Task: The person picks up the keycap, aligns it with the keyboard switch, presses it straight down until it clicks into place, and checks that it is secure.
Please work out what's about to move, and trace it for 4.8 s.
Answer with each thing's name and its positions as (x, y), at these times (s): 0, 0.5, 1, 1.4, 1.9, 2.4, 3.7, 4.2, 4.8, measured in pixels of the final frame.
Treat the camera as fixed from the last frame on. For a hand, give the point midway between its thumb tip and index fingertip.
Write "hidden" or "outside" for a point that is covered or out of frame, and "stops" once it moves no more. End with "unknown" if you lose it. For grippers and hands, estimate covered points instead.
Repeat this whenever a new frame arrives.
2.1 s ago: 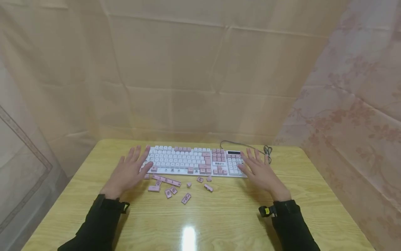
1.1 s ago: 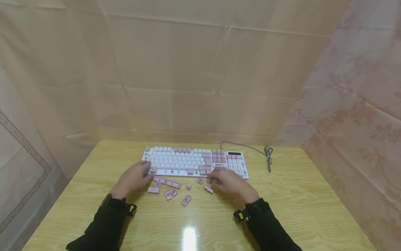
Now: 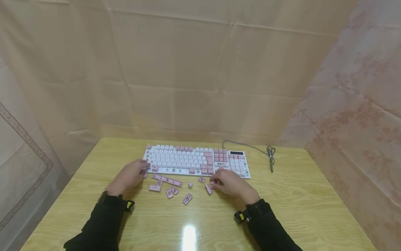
small pink square keycap: (212, 183) (213, 183) (222, 174) (236, 161) (243, 158) stops
right hand: (211, 184) (212, 184) (222, 174) (236, 160) (242, 158) stops

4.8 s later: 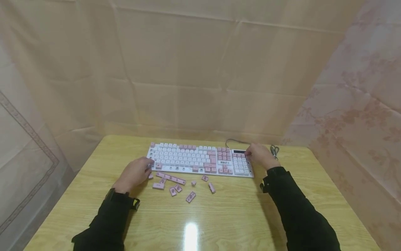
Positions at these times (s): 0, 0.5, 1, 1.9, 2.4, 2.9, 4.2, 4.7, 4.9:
right hand: (247, 157) (248, 156) (248, 157) (247, 156) (241, 157) (220, 170) (209, 189) stops

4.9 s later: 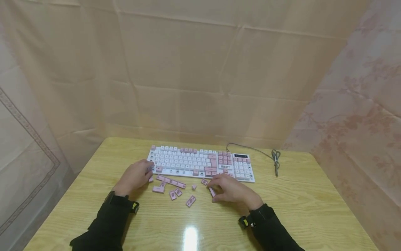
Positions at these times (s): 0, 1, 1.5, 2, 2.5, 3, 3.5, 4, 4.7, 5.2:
long pink keycap: (212, 192) (212, 191) (212, 191) (212, 192) (213, 188) (224, 177) (243, 172) (252, 172) stops
right hand: (209, 194) (209, 192) (209, 194) (210, 194) (211, 188) (223, 179) (242, 172) (251, 173) stops

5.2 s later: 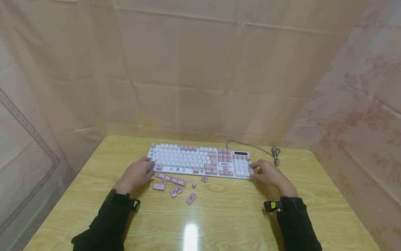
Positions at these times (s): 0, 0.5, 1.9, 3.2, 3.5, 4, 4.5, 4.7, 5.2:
right hand: (250, 172) (251, 172) (250, 175) (248, 170) (238, 168) (214, 178) (198, 201) (195, 206) (198, 205)

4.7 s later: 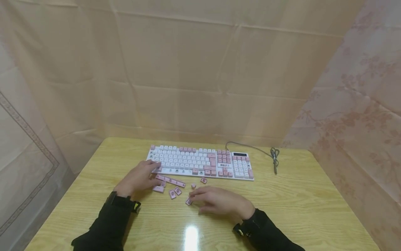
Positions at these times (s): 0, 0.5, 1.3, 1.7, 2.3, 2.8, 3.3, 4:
long pink keycap: (190, 201) (193, 201) (202, 203) (201, 198) (206, 189) (209, 190) stops
right hand: (194, 207) (198, 207) (202, 206) (198, 195) (205, 191) (207, 189) stops

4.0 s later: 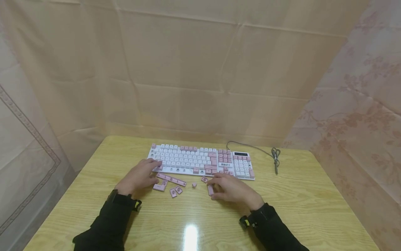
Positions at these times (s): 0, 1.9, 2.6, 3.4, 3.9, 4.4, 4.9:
long pink keycap: (211, 190) (244, 159) (252, 160) (250, 164) stops
right hand: (209, 191) (242, 159) (251, 160) (249, 164) (249, 164) (249, 164) (251, 161)

